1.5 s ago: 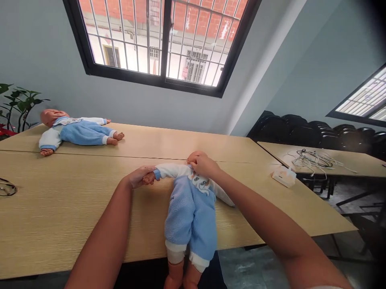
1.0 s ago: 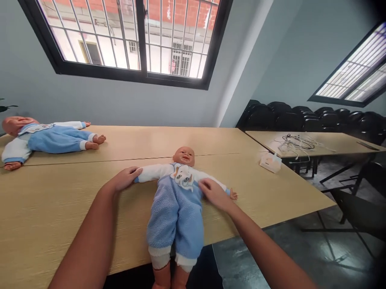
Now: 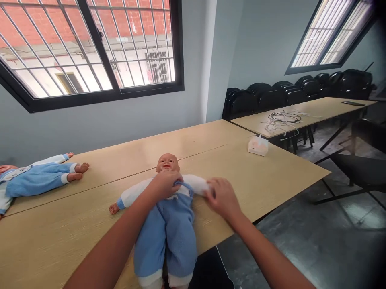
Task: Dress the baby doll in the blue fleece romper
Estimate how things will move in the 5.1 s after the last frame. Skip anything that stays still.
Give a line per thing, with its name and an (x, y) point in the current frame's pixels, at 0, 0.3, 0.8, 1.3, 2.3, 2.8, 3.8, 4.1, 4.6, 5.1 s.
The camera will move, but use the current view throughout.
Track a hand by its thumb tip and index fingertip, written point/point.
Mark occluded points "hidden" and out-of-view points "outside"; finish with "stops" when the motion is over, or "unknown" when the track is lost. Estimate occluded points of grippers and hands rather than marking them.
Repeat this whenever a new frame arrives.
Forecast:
blue fleece romper: (168, 225) (168, 222) (167, 224) (167, 221) (170, 233) (170, 237) (175, 234) (176, 231) (173, 223) (174, 222)
left hand: (178, 183)/(181, 182) (175, 180)/(177, 175) (170, 183)/(175, 180) (171, 178)/(170, 177) (188, 207)/(183, 198) (190, 207)/(184, 198) (189, 208)/(187, 202) (190, 211)/(190, 203) (174, 189)/(176, 184) (176, 184)/(176, 178)
right hand: (204, 189)/(206, 185) (212, 192)/(215, 187) (182, 175)/(177, 165) (181, 183)/(179, 187) (199, 182)/(195, 181) (189, 187)/(189, 187) (197, 176)/(194, 172) (184, 166)/(186, 164) (180, 174)/(183, 174) (184, 178)/(186, 176)

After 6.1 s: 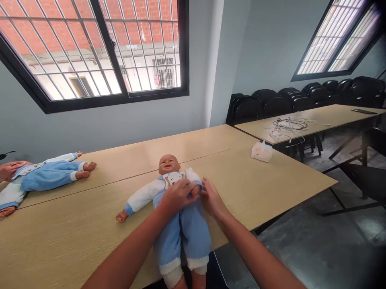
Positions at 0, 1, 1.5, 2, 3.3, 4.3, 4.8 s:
baby doll in white top: (176, 197) (169, 188) (166, 183) (165, 190) (154, 200) (157, 201) (159, 195)
blue fleece romper: (182, 221) (174, 200) (170, 190) (170, 194) (170, 194) (165, 199) (167, 197)

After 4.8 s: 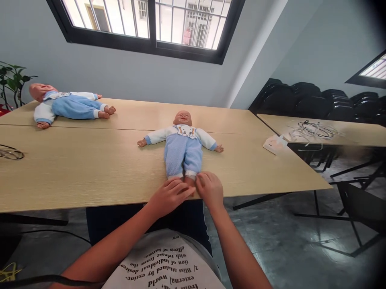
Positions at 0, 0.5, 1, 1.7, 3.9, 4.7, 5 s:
baby doll in white top: (183, 143) (184, 145) (182, 148) (211, 131) (242, 119) stops
baby doll in white top: (65, 105) (65, 105) (65, 105) (65, 105) (85, 91) (175, 128) (181, 128)
blue fleece romper: (183, 151) (183, 153) (182, 154) (207, 132) (237, 120) stops
blue fleece romper: (74, 107) (74, 107) (74, 107) (74, 107) (95, 95) (178, 145) (183, 138)
left hand: (187, 195)/(195, 190) (187, 194)/(188, 194) (172, 151)/(168, 141) (173, 138)/(172, 140) (126, 123)/(124, 118) (168, 185)/(174, 178) (168, 157)/(175, 150)
right hand: (198, 176)/(197, 176) (196, 187)/(195, 185) (176, 170)/(174, 156) (195, 127)/(199, 125) unknown

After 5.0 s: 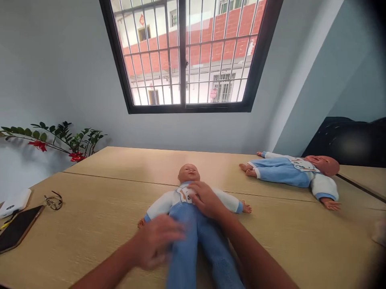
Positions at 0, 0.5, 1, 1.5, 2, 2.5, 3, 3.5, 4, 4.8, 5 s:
baby doll in white top: (192, 210) (184, 210) (182, 212) (184, 215) (190, 208) (190, 207) (197, 208) (203, 208) (204, 210) (200, 210) (199, 211)
blue fleece romper: (194, 229) (178, 227) (167, 228) (164, 244) (153, 261) (168, 241) (185, 238) (202, 235) (207, 239) (203, 254) (202, 257)
left hand: (173, 249)/(186, 235) (178, 200)/(176, 198) (177, 205)/(174, 199) (180, 210)/(171, 208) (189, 217)/(180, 223) (196, 229)/(193, 226) (188, 204)/(191, 210) (213, 176)/(216, 190) (216, 191)/(208, 198) (208, 192)/(208, 190) (208, 192)/(208, 190)
right hand: (190, 194)/(186, 189) (187, 199)/(184, 196) (179, 193)/(174, 196) (184, 197)/(181, 196) (181, 186)/(182, 186) (180, 179)/(182, 181) (218, 191)/(210, 187) (217, 196)/(215, 192) (234, 205)/(239, 212) unknown

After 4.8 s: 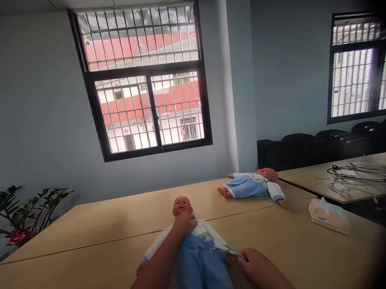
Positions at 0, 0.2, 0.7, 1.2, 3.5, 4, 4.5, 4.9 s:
baby doll in white top: (193, 245) (193, 246) (192, 247) (191, 246) (181, 229) stops
blue fleece romper: (198, 264) (198, 265) (198, 269) (197, 268) outside (219, 271) (196, 274) outside
left hand: (196, 222)/(196, 221) (196, 222)/(196, 221) (195, 224)/(197, 223) (194, 223)/(196, 223) outside (170, 241)/(172, 232) outside (191, 277)/(191, 241)

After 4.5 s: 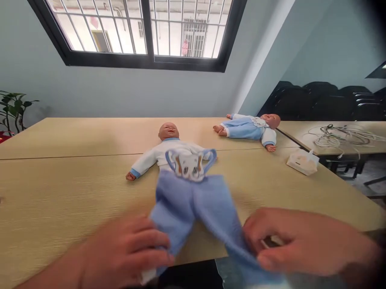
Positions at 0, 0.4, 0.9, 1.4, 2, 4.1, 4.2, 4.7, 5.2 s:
blue fleece romper: (194, 199) (192, 216) (189, 218) (180, 221) (187, 220) (210, 236) (210, 237) (206, 235) (184, 218)
left hand: (149, 266)/(171, 255) (183, 191)/(188, 168) (174, 190)/(173, 190) (172, 189)/(175, 192) (175, 192)/(181, 200) (186, 261)/(189, 247) (186, 261)/(189, 247) (187, 250)/(188, 240) (170, 200)/(175, 180)

